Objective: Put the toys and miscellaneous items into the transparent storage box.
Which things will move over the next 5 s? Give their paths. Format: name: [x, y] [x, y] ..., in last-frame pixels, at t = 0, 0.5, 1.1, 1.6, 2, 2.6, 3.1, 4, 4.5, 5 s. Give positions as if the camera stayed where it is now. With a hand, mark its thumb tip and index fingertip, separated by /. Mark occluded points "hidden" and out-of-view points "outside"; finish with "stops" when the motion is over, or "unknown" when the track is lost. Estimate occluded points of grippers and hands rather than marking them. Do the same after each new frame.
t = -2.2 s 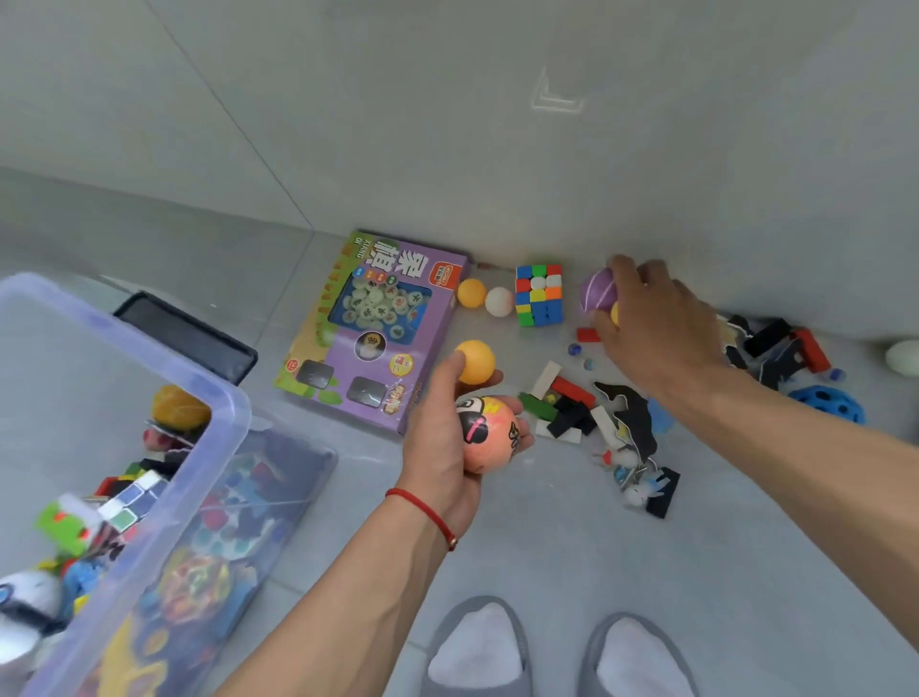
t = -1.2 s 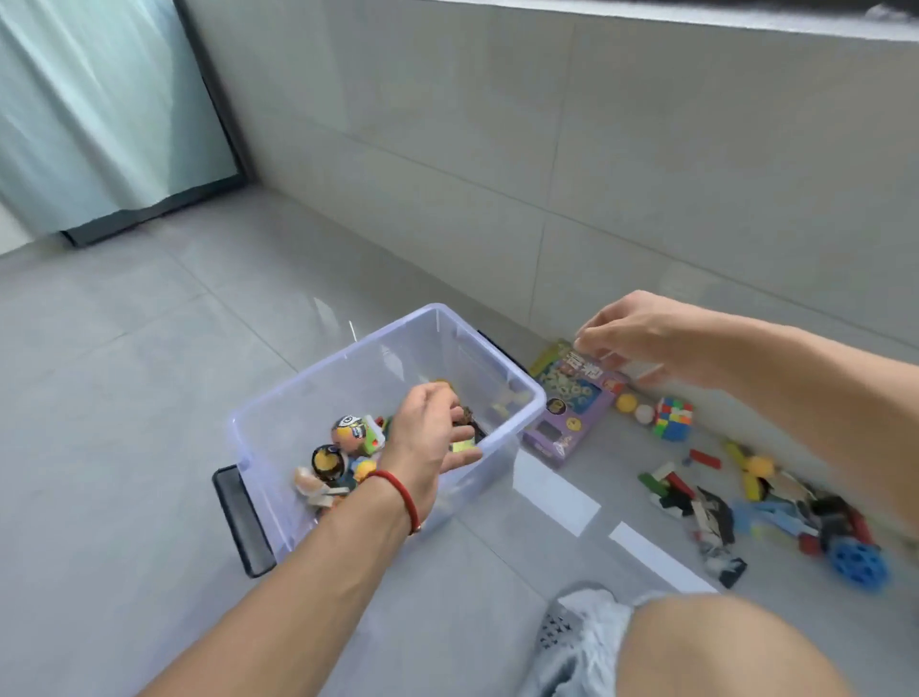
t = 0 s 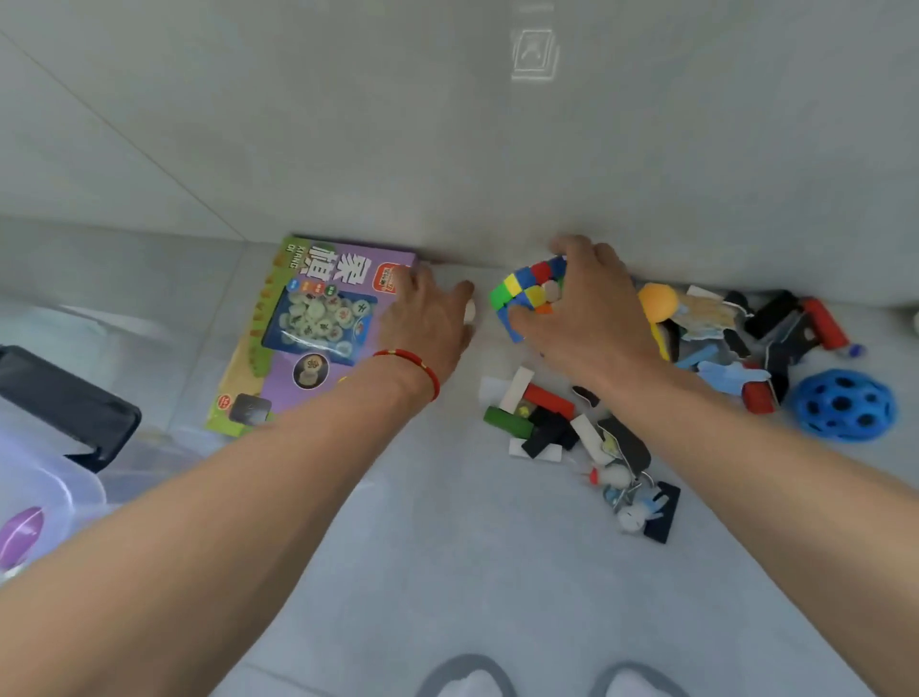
white ping-pong ball: [468, 310] [434, 518] hidden hidden hidden hidden hidden hidden hidden hidden
multicolored puzzle cube: [528, 296] [570, 378] [8, 488] [66, 528] stops
bunch of green, black and white blocks: [510, 421] [510, 421] [510, 421] [510, 421] [510, 421] [510, 424] [523, 439] [514, 458] [517, 501] [511, 373]
bunch of red, black and white blocks: [549, 405] [549, 405] [549, 405] [549, 405] [549, 405] [537, 408] [544, 450] [606, 425] [574, 456] [526, 486]
left hand: [468, 321]/[465, 280] [486, 532]/[464, 522] unknown
right hand: [515, 305]/[547, 254] [585, 370]/[553, 394] unknown

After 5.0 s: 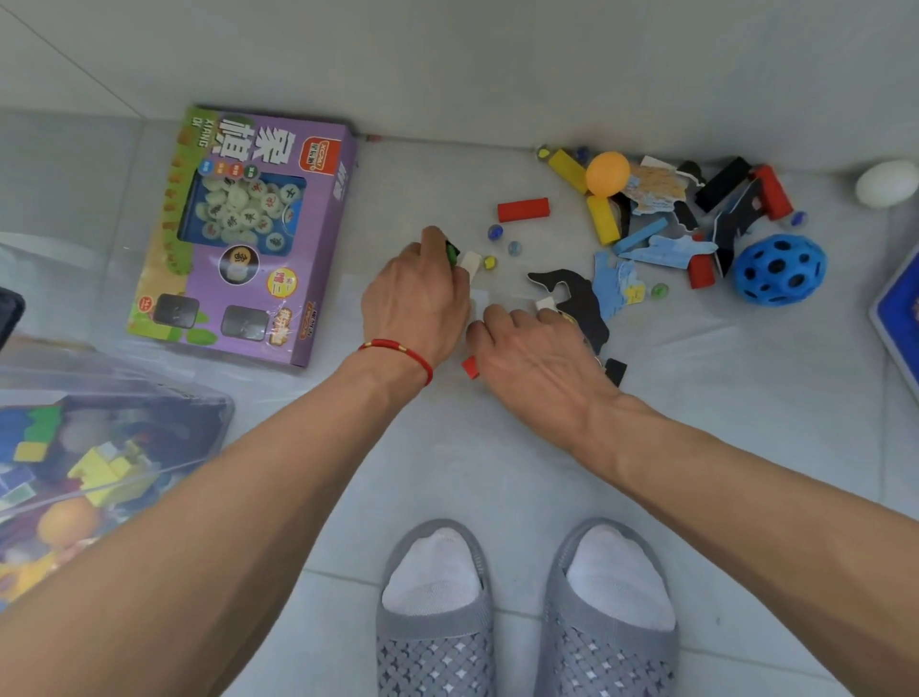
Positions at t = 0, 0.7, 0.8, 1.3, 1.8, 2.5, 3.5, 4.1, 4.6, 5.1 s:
bunch of green, black and white blocks: [458, 257] [449, 355] [462, 369] [507, 308] [533, 304] [378, 418] hidden hidden hidden hidden
bunch of red, black and white blocks: [474, 366] [771, 314] [784, 287] [601, 307] [593, 308] [553, 445] hidden hidden hidden hidden
black and blue animal cutout: [577, 302] [577, 302] [577, 302] [567, 294] [564, 301] [581, 418] hidden hidden hidden hidden
white and red figure keychain: [557, 361] [557, 361] [557, 361] [557, 361] [557, 361] [557, 361] [557, 361] [557, 361] [553, 373] [507, 372]
white and blue figure keychain: [580, 397] [580, 397] [580, 397] [580, 397] [580, 397] [580, 397] [580, 397] [580, 397] [580, 397] [712, 405]
black rectangular block: [615, 372] [615, 372] [615, 372] [615, 372] [615, 372] [615, 372] [615, 372] [615, 372] [635, 392] hidden
left hand: [445, 260]/[434, 254] [480, 360]/[470, 371] [497, 379]/[482, 374] [524, 319]/[525, 314] [561, 325]/[517, 298] [417, 391]/[417, 376] unknown
right hand: [494, 337]/[506, 352] [793, 290]/[731, 281] [763, 243]/[735, 253] [581, 335]/[570, 268] [568, 330]/[586, 280] [565, 394]/[495, 379] unknown

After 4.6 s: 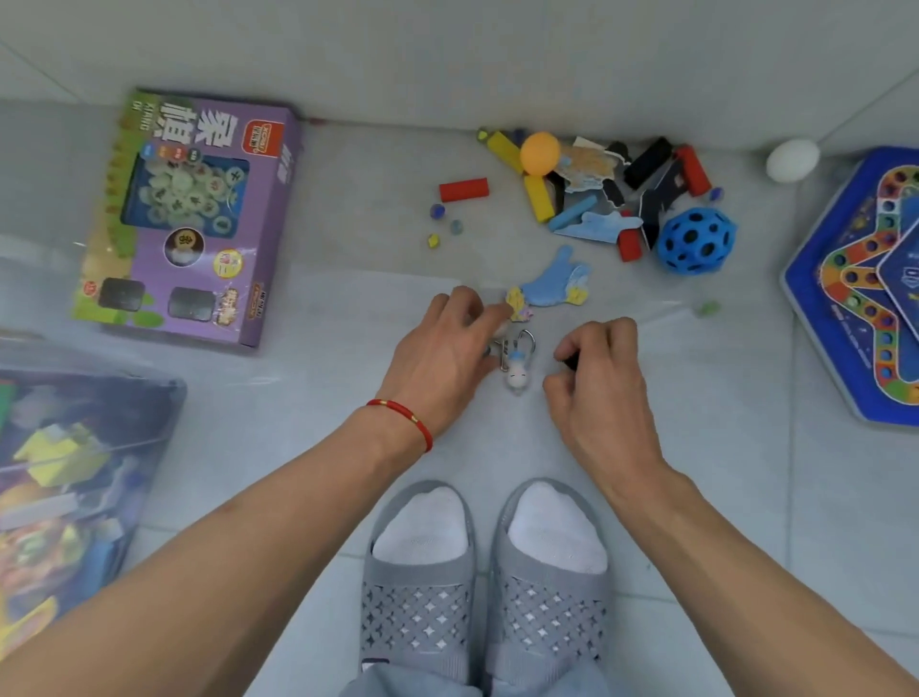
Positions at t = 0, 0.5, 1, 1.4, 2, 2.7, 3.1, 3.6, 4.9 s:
light blue flat cutout: [554, 282] [554, 282] [554, 282] [554, 282] [545, 276] [520, 416] [382, 506] outside hidden
white and red figure keychain: [495, 345] [452, 345] [444, 336] [437, 329] [427, 317] [372, 412] [315, 510] outside hidden
white and blue figure keychain: [517, 368] [632, 368] [771, 369] [715, 335] [636, 355] [535, 379] [341, 422] hidden hidden
black rectangular block: [570, 359] hidden hidden hidden hidden hidden hidden outside hidden
left hand: [491, 356]/[504, 305] [464, 351]/[447, 330] [503, 293]/[501, 296] [527, 297]/[506, 278] [445, 325]/[459, 310] [430, 419]/[445, 396] [372, 502]/[375, 547] outside [461, 258]/[414, 205]
right hand: [569, 373]/[565, 353] [502, 369]/[516, 352] [735, 327]/[720, 332] [696, 326]/[699, 326] [541, 300]/[563, 257] [502, 397]/[514, 389] [367, 472]/[366, 468] unknown

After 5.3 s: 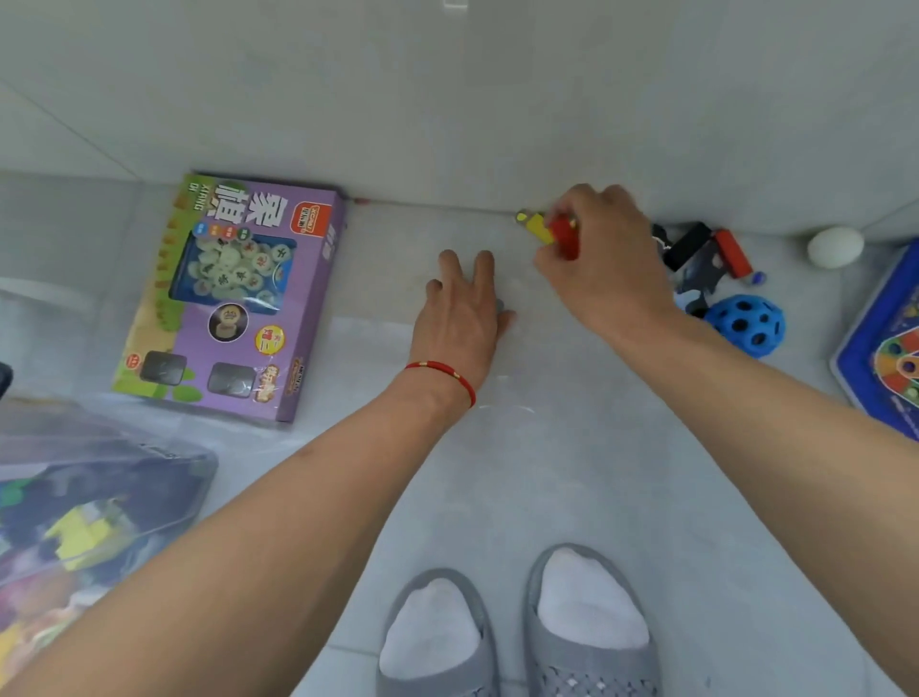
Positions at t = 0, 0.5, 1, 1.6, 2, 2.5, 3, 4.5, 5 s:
orange ping-pong ball: [582, 231] [584, 224] [670, 280] [662, 287] [613, 297] [621, 284] [643, 372] hidden hidden
blue perforated ball: [745, 325] [745, 325] [745, 325] [745, 325] [745, 325] [745, 325] [745, 325] [745, 325] [761, 339]
red rectangular block: [566, 237] hidden hidden hidden hidden hidden [674, 409] hidden hidden
bunch of glass marbles: [483, 298] [487, 294] [509, 320] hidden hidden hidden hidden hidden hidden
yellow rectangular block: [579, 279] [579, 279] [579, 279] [626, 273] [600, 285] [599, 276] [648, 348] hidden hidden
yellow rectangular block: [538, 227] [538, 227] [538, 227] [538, 227] [538, 227] [562, 246] [556, 300] hidden hidden
light blue rectangular block: [616, 298] [616, 298] [616, 298] [616, 298] [623, 305] [632, 315] [644, 327] hidden hidden
left hand: [504, 307]/[478, 265] [482, 299]/[486, 296] [503, 302]/[518, 318] [516, 260]/[532, 269] [530, 244]/[529, 218] [544, 234]/[559, 219] [561, 262]/[542, 286] [423, 447]/[462, 429] [649, 361]/[646, 355]
right hand: [559, 236]/[559, 212] [573, 236]/[595, 203] [666, 244]/[654, 246] [617, 280]/[632, 283] [609, 297]/[599, 265] [599, 283]/[600, 270] [652, 321]/[642, 321] [884, 300]/[883, 287] [725, 373]/[786, 303]

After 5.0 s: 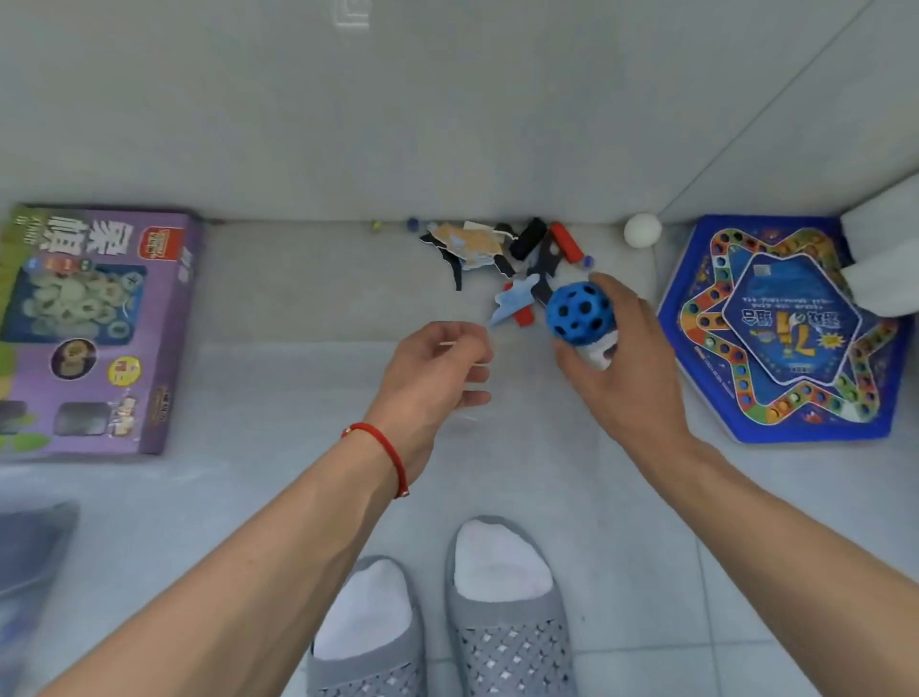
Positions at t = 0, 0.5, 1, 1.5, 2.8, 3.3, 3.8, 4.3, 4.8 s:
blue perforated ball: [580, 312] [450, 345] [452, 391] [461, 391] [467, 416] outside outside outside outside
red rectangular block: [523, 313] [523, 313] [523, 313] [538, 339] [536, 362] outside hidden hidden hidden
black animal cutout: [544, 263] [548, 270] [552, 277] [551, 306] [502, 402] outside hidden hidden hidden
left hand: [485, 341]/[486, 337] [475, 316]/[475, 321] [481, 357]/[475, 369] [487, 365]/[487, 365] [486, 384]/[484, 375] unknown
right hand: [558, 345]/[595, 279] [508, 297]/[542, 257] [568, 320]/[559, 292] [549, 346]/[550, 327] [501, 380]/[522, 343] outside unknown

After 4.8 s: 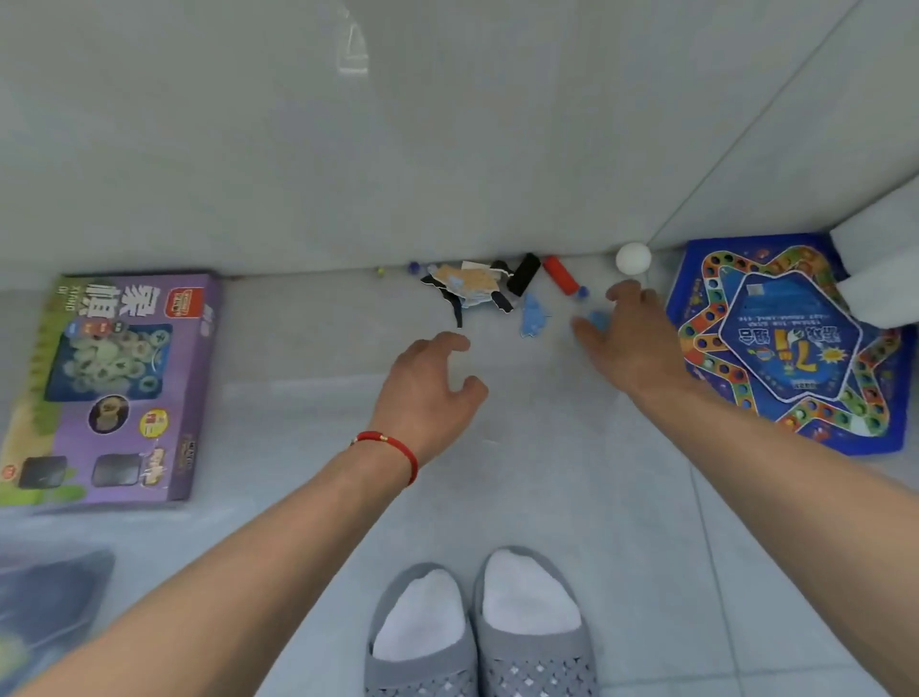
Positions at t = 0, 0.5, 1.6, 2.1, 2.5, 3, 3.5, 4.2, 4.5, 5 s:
white ping-pong ball: [633, 259] [633, 259] [630, 259] [591, 339] [59, 409] outside outside hidden hidden hidden
black rectangular block: [523, 274] [530, 266] [555, 289] [391, 447] outside hidden hidden hidden hidden hidden
red rectangular block: [560, 274] [560, 274] hidden [599, 394] hidden hidden hidden hidden hidden hidden
light blue rectangular block: [599, 320] hidden hidden [626, 424] outside hidden hidden hidden hidden hidden
stack of animal cutouts: [468, 282] [468, 282] [468, 282] [468, 282] [468, 282] [468, 282] [468, 282] [449, 281] [452, 265] [414, 306]
left hand: [473, 379]/[468, 344] [507, 308]/[517, 278] [552, 295]/[550, 297] [388, 475]/[412, 409] unknown
right hand: [580, 320]/[613, 303] [590, 277]/[592, 268] [624, 254]/[662, 258] [624, 330]/[549, 344] unknown

